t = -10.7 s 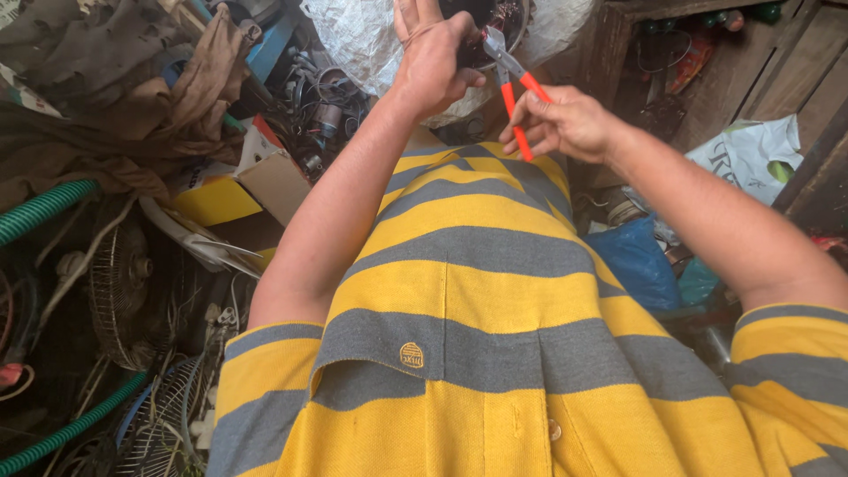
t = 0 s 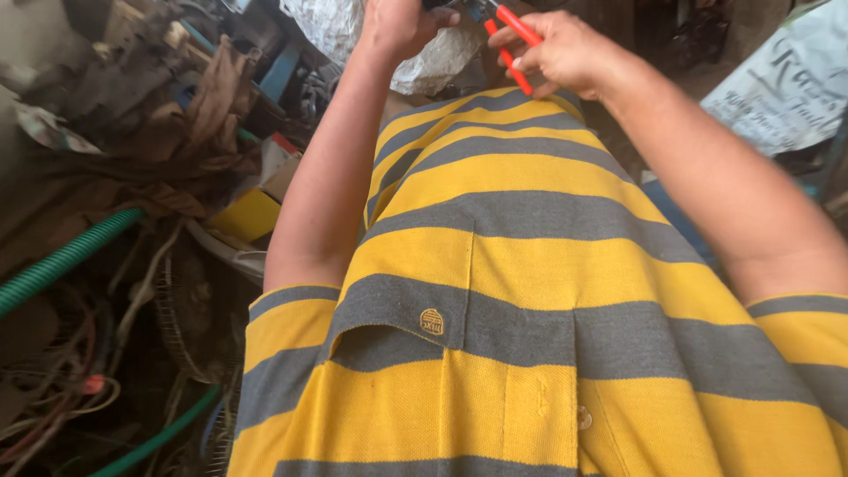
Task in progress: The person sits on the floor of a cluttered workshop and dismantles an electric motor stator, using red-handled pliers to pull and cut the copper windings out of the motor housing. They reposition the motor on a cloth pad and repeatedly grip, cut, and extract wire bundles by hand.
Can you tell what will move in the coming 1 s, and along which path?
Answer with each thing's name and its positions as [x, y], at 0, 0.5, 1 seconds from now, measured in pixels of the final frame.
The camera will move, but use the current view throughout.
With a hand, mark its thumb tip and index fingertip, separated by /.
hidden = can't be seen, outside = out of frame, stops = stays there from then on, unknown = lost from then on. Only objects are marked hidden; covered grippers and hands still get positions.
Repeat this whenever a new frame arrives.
red-handled pliers: [504, 29] [544, 12] [538, 4]
right hand: [520, 67]/[494, 45] [543, 21]/[536, 32] [569, 1]/[564, 30]

